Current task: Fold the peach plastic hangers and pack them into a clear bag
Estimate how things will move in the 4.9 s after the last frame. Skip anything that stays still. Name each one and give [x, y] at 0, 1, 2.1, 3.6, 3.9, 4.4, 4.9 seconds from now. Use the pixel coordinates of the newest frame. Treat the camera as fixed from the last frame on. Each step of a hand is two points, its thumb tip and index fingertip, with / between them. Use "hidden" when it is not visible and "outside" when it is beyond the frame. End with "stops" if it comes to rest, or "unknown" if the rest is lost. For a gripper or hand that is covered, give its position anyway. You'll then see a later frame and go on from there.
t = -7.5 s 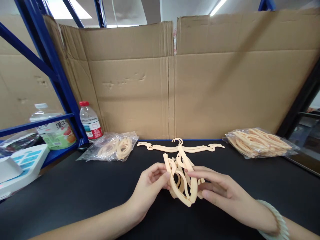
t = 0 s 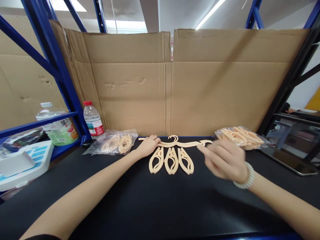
peach folding hanger: [175, 143] [188, 131] [177, 146] [183, 178] [181, 181] [183, 180] [182, 178]
left hand: [159, 143]/[160, 145] [162, 164]/[167, 156] [163, 159]/[162, 154] [176, 168]/[173, 165] [174, 169]/[171, 164] [176, 175]/[172, 171] [176, 174]/[173, 171]
right hand: [204, 151]/[197, 146] [208, 148]/[204, 146] [203, 154]/[201, 152] [197, 162]/[197, 152] [192, 176]/[189, 178] [192, 184]/[180, 174] [195, 189]/[186, 177]

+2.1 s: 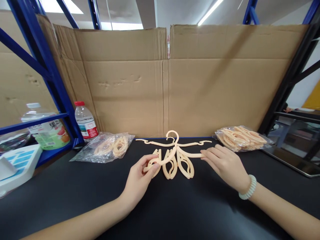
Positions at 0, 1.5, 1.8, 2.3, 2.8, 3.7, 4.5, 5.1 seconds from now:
peach folding hanger: [154, 166] [154, 166] [154, 166] [154, 166] [154, 166] [154, 166] [154, 163] [152, 160]
peach folding hanger: [170, 165] [170, 165] [170, 165] [170, 165] [170, 165] [170, 165] [170, 163] [166, 159]
peach folding hanger: [185, 165] [185, 165] [185, 165] [185, 165] [185, 165] [185, 165] [185, 164] [180, 160]
peach folding hanger: [175, 149] [182, 185] [180, 189] [183, 188] [181, 185] [198, 163] [198, 162] [193, 157]
left hand: [160, 164]/[159, 158] [174, 174]/[171, 170] [172, 175]/[169, 169] [174, 182]/[170, 177] [174, 180]/[170, 177] [168, 180]/[177, 169] [174, 198]/[180, 174] [175, 194]/[175, 164]
right hand: [204, 156]/[201, 154] [197, 166]/[197, 154] [192, 182]/[189, 184] [192, 192]/[179, 180] [196, 198]/[186, 184] [199, 161]/[191, 153] [192, 183]/[184, 160] [181, 175]/[177, 158]

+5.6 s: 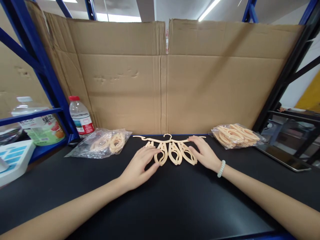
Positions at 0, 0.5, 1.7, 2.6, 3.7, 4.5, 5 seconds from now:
peach folding hanger: [170, 140] [169, 140] [179, 127] [170, 143] [169, 143] [170, 163] [172, 174]
left hand: [157, 164]/[162, 152] [148, 150]/[150, 147] [150, 156]/[154, 151] [156, 162]/[159, 146] [154, 156]/[154, 151] [154, 154]/[148, 143] [167, 163]/[164, 156]
right hand: [190, 147]/[187, 141] [194, 142]/[188, 137] [199, 135]/[198, 137] [198, 151]/[192, 151] [204, 149]/[195, 146] [198, 150]/[188, 148] [184, 165]/[188, 156]

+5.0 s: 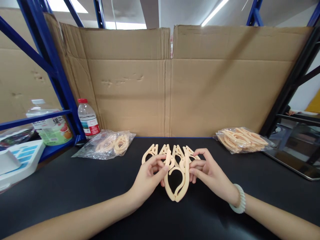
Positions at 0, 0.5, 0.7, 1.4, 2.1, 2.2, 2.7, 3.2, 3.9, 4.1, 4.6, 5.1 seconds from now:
peach folding hanger: [150, 155] [150, 155] [150, 155] [150, 155] [150, 155] [150, 155] [150, 155] [151, 156] [153, 142] stops
peach folding hanger: [165, 153] [165, 153] [165, 153] [165, 153] [165, 153] [165, 153] [165, 153] [165, 155] [165, 142] stops
peach folding hanger: [178, 155] [178, 155] [178, 155] [178, 155] [178, 155] [178, 155] [178, 155] [178, 155] [176, 143] stops
peach folding hanger: [193, 155] [193, 155] [193, 155] [193, 155] [193, 155] [193, 155] [193, 155] [192, 156] [187, 144] stops
peach folding hanger: [177, 177] [178, 172] [177, 174] [178, 177] [207, 157] [207, 159] [207, 160] [208, 159] [199, 144] stops
left hand: [171, 166]/[168, 159] [171, 169]/[170, 161] [172, 171]/[174, 161] [173, 171]/[171, 167] [162, 167]/[167, 161] [162, 167]/[167, 162] [163, 172]/[171, 168] [174, 185]/[173, 164] [175, 158]/[171, 144] [171, 163]/[172, 149] [166, 172]/[175, 168] [166, 173]/[175, 169]
right hand: [189, 168]/[192, 160] [187, 178]/[177, 173] [187, 182]/[176, 171] [191, 180]/[177, 174] [203, 154]/[207, 157] [204, 156]/[207, 158] [202, 159]/[203, 155] [186, 183]/[182, 162] [178, 156]/[178, 144] [182, 161]/[178, 149] [180, 175]/[172, 171] [180, 174]/[173, 171]

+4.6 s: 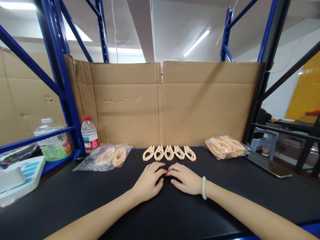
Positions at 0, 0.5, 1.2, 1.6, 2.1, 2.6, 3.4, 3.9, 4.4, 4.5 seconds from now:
empty clear plastic bag: [103, 157] [103, 157] [103, 157] [103, 157] [103, 157] [106, 159] [170, 165] [184, 192] [174, 190] [174, 190]
left hand: [161, 179]/[168, 175] [160, 179]/[168, 176] [162, 180]/[168, 178] [156, 171]/[160, 169] [149, 166]/[151, 164] [124, 166]/[123, 156] [163, 184]/[166, 186] [176, 217]/[172, 215] [173, 203]/[171, 195] [171, 203]/[171, 186]
right hand: [173, 181]/[166, 178] [172, 179]/[167, 178] [176, 178]/[169, 178] [176, 177]/[170, 180] [177, 180]/[171, 181] [178, 180]/[171, 181] [196, 145]/[190, 149] [187, 154]/[187, 160] [176, 185]/[169, 171] [177, 189]/[170, 172]

